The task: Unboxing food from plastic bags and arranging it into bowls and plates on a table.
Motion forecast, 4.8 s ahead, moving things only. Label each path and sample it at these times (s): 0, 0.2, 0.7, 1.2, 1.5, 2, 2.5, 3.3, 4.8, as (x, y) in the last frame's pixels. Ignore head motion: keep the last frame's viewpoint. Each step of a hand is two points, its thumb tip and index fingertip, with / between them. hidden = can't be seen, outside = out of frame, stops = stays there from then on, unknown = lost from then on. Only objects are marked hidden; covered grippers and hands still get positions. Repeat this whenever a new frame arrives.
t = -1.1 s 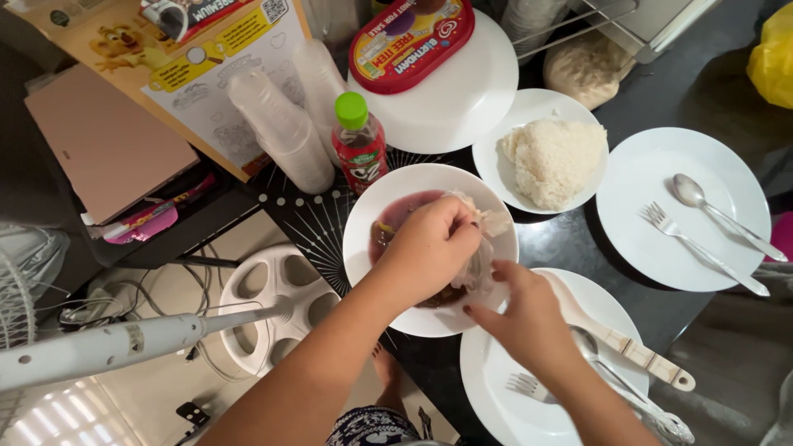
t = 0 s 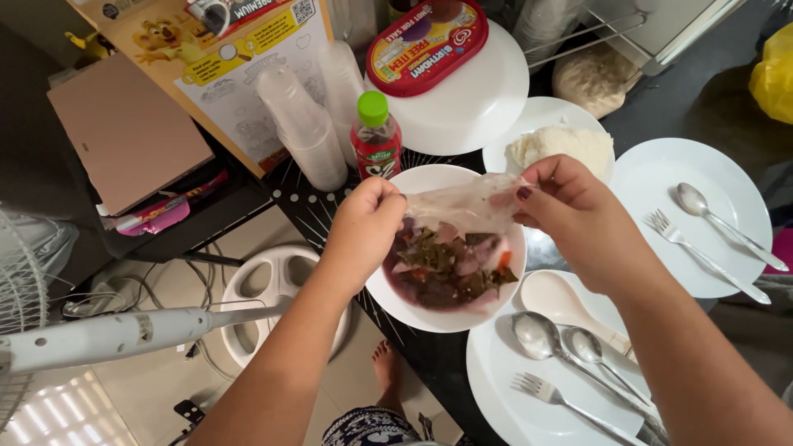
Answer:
clear plastic food bag: (461, 206) (464, 198) (470, 202) (479, 222) (476, 232) (455, 239) (490, 255) (487, 240) (474, 226)
cream rice paddle: (582, 316) (582, 316) (582, 316) (582, 316) (582, 316) (582, 316) (582, 316) (661, 351) (636, 127)
left hand: (401, 199)/(402, 206) (399, 198)/(399, 206) (409, 195)/(416, 199) (451, 198)/(461, 199) (456, 210)/(460, 214) (426, 260)/(442, 242) (430, 284)/(420, 259) (508, 251)/(512, 239) (497, 237)/(504, 227)
right hand: (527, 191)/(523, 187) (527, 184)/(523, 181) (532, 180)/(535, 177) (492, 245)/(493, 199) (493, 240)/(493, 231) (458, 276)/(466, 238) (513, 268)/(517, 256) (631, 377)/(628, 341) (639, 160)/(631, 113)

